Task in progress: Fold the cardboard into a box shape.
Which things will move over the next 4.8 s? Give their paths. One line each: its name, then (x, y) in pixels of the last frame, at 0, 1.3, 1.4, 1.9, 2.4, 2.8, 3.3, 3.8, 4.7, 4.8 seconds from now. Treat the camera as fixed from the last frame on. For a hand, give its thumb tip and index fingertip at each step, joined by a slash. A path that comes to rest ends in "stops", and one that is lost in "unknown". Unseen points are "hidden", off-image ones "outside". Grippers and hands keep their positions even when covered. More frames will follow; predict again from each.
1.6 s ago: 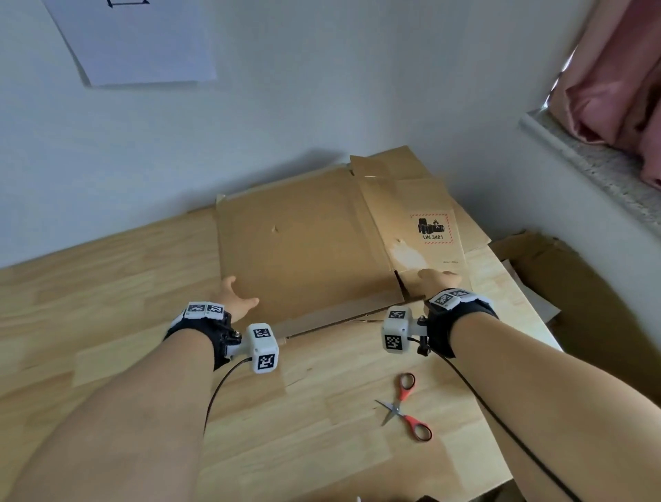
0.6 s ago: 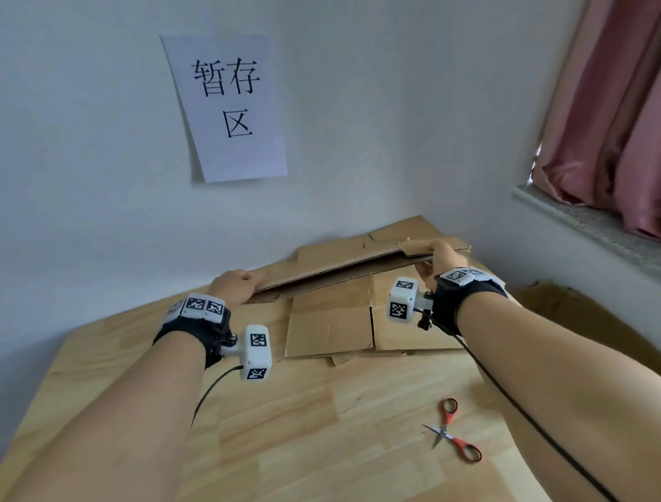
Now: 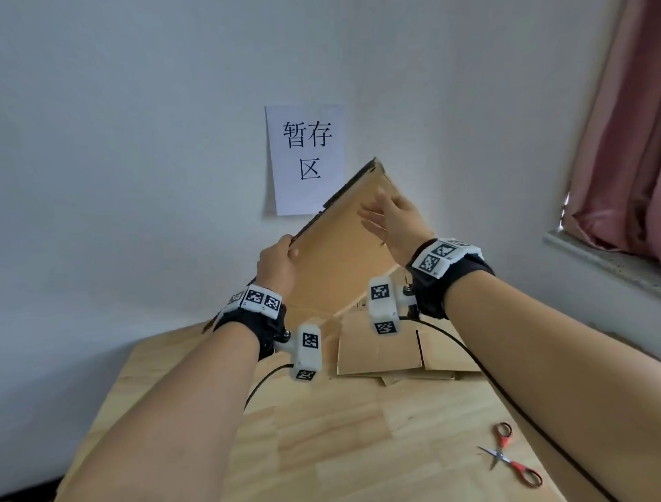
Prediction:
brown cardboard box: (336, 254) (322, 265) (324, 265) (328, 279) (306, 323) (310, 331) (323, 336) (336, 339) (342, 341) (345, 342)
left hand: (287, 250)/(293, 250) (230, 274)/(251, 303) (232, 282)/(247, 310) (247, 265)/(230, 257) (271, 269)/(277, 260) (286, 272)/(288, 263) (321, 293)/(312, 283) (340, 323)/(333, 277) (325, 274)/(331, 273) (319, 282)/(327, 264)
right hand: (375, 194)/(374, 203) (416, 234)/(434, 238) (410, 229)/(426, 234) (363, 231)/(376, 229) (315, 264)/(323, 259) (335, 257)/(334, 260) (350, 267)/(357, 253) (365, 268)/(364, 255) (428, 282)/(428, 268) (429, 283)/(428, 268)

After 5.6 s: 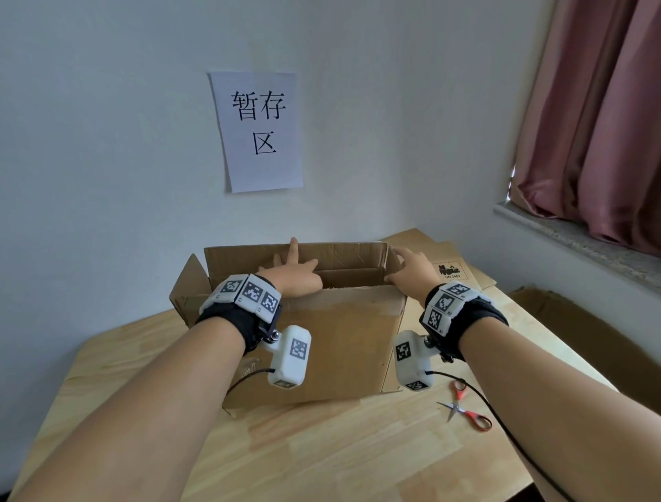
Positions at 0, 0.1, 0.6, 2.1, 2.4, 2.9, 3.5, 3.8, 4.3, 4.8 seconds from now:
brown cardboard box: (315, 323) (318, 327) (295, 335) (286, 337) (278, 335) (277, 338) (279, 338) (279, 337) (281, 332) (278, 337)
left hand: (308, 288)/(315, 258) (308, 294)/(318, 265) (287, 312)/(290, 274) (281, 295)/(284, 271) (197, 318)/(180, 274) (225, 318)/(223, 297) (258, 333)/(251, 309) (259, 318)/(246, 306) (266, 302)/(259, 284) (266, 302)/(271, 275)
right hand: (388, 279)/(389, 252) (387, 280)/(395, 260) (344, 273)/(356, 270) (344, 290)/(332, 262) (354, 298)/(335, 257) (347, 298)/(329, 253) (345, 297)/(330, 254) (335, 277)/(340, 263) (363, 243)/(343, 260) (346, 281)/(351, 278)

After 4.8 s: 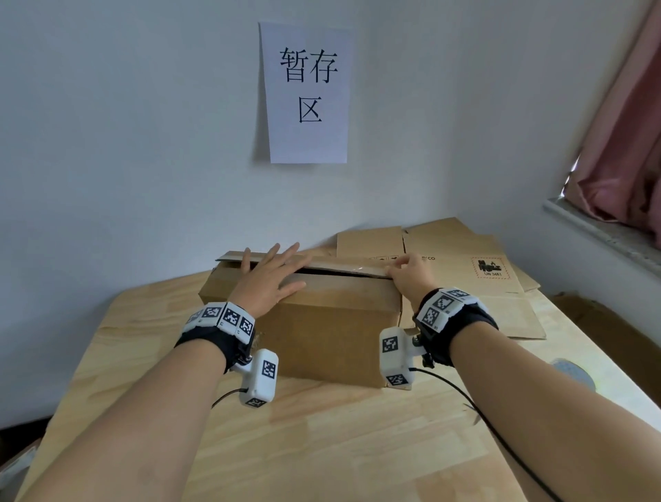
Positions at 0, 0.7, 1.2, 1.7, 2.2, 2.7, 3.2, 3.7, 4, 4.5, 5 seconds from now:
brown cardboard box: (312, 319) (310, 319) (315, 312) (311, 308) (344, 248) (369, 267) (367, 273) (359, 286) (354, 293) (361, 325) (361, 321)
left hand: (304, 281)/(311, 253) (332, 316)/(323, 265) (372, 333)/(391, 265) (360, 315)/(374, 242) (324, 200)/(278, 130) (297, 223)/(273, 203) (310, 351)/(309, 348) (269, 330)/(274, 326) (255, 313)/(268, 339) (271, 321)/(279, 336) (284, 231)/(289, 219)
right hand: (388, 268)/(393, 266) (384, 272)/(391, 260) (390, 273)/(401, 256) (423, 267)/(423, 274) (447, 222)/(433, 251) (431, 180)/(429, 195) (354, 232)/(369, 204) (356, 256)/(368, 233) (339, 265)/(349, 240) (314, 315)/(319, 287) (312, 316)/(316, 286)

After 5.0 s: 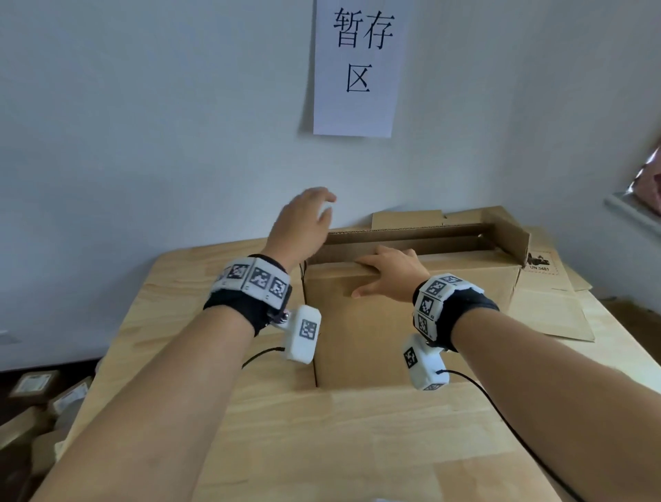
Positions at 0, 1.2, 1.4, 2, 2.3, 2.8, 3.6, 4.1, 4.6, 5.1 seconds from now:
brown cardboard box: (398, 302) (405, 298) (401, 297) (403, 307) (403, 315) (406, 325) (413, 318) (412, 309) (409, 315) (393, 308)
left hand: (328, 203)/(333, 192) (350, 247)/(384, 238) (341, 261)/(402, 246) (392, 293)/(383, 284) (393, 312)/(379, 297) (426, 281)/(420, 278) (388, 224)/(417, 235) (407, 214)/(418, 223) (427, 224)/(453, 221) (429, 234)/(456, 214)
right hand: (348, 292)/(353, 263) (469, 207)/(472, 188) (485, 226)/(505, 211) (509, 266)/(526, 221) (513, 265)/(516, 244) (536, 301)/(526, 276) (541, 308)/(530, 252) (535, 301)/(522, 251) (529, 300)/(501, 263) (479, 280)/(485, 267)

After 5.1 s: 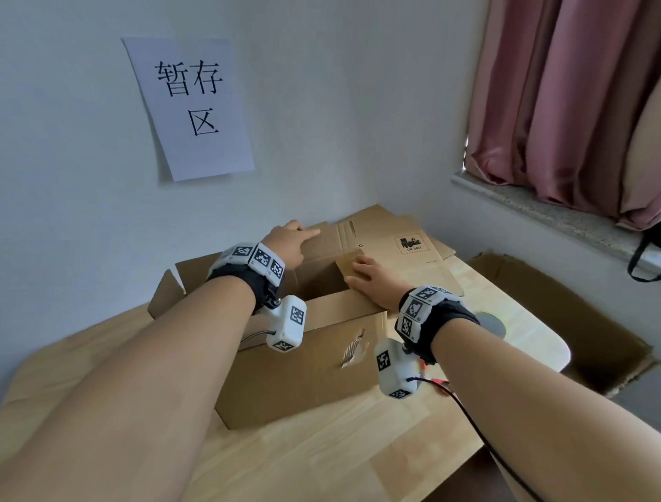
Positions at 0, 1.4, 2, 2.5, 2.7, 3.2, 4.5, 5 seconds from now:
brown cardboard box: (284, 329) (281, 332) (283, 332) (282, 326) (282, 326) (285, 332) (290, 348) (283, 340)
left hand: (297, 251)/(317, 227) (168, 299)/(172, 281) (170, 287)/(174, 268) (210, 294)/(199, 258) (236, 295)/(211, 270) (262, 371)/(260, 305) (271, 339)/(236, 357) (263, 310)/(265, 293)
right hand: (345, 279)/(352, 266) (358, 277)/(345, 266) (357, 277)/(348, 275) (356, 271)/(348, 268) (356, 270)/(350, 267) (355, 267)/(349, 261) (352, 244)/(344, 259) (354, 257)/(348, 259)

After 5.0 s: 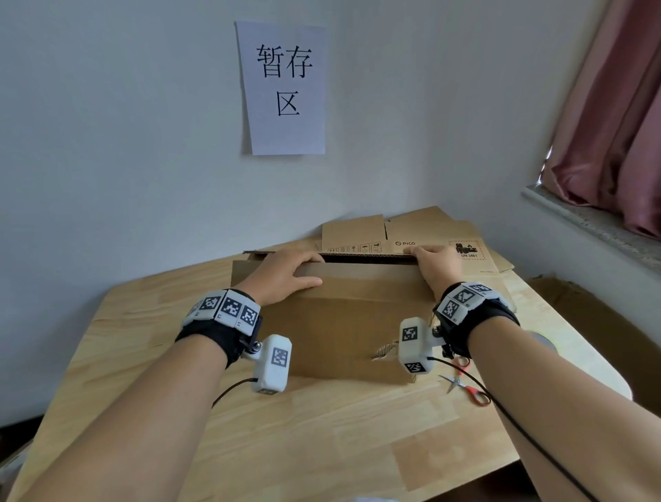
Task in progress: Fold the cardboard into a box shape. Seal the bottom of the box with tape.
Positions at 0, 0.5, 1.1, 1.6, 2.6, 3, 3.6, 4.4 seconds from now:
brown cardboard box: (333, 311) (338, 307) (335, 300) (333, 293) (342, 282) (342, 289) (335, 292) (333, 296)
roll of clear tape: (543, 344) (543, 344) (543, 344) (543, 344) (545, 337) (544, 337) (471, 259) (478, 286)
left hand: (321, 279)/(324, 264) (321, 274)/(334, 257) (321, 262)/(325, 262) (348, 260)/(348, 248) (387, 245)/(395, 243) (386, 250)/(393, 248) (386, 252)/(394, 250) (388, 254)/(391, 256)
right hand: (413, 247)/(405, 248) (412, 257)/(410, 261) (398, 257)/(412, 249) (401, 247)/(405, 242) (509, 340)/(511, 341) (518, 345)/(514, 353) (470, 241)/(468, 232) (431, 283)/(424, 244)

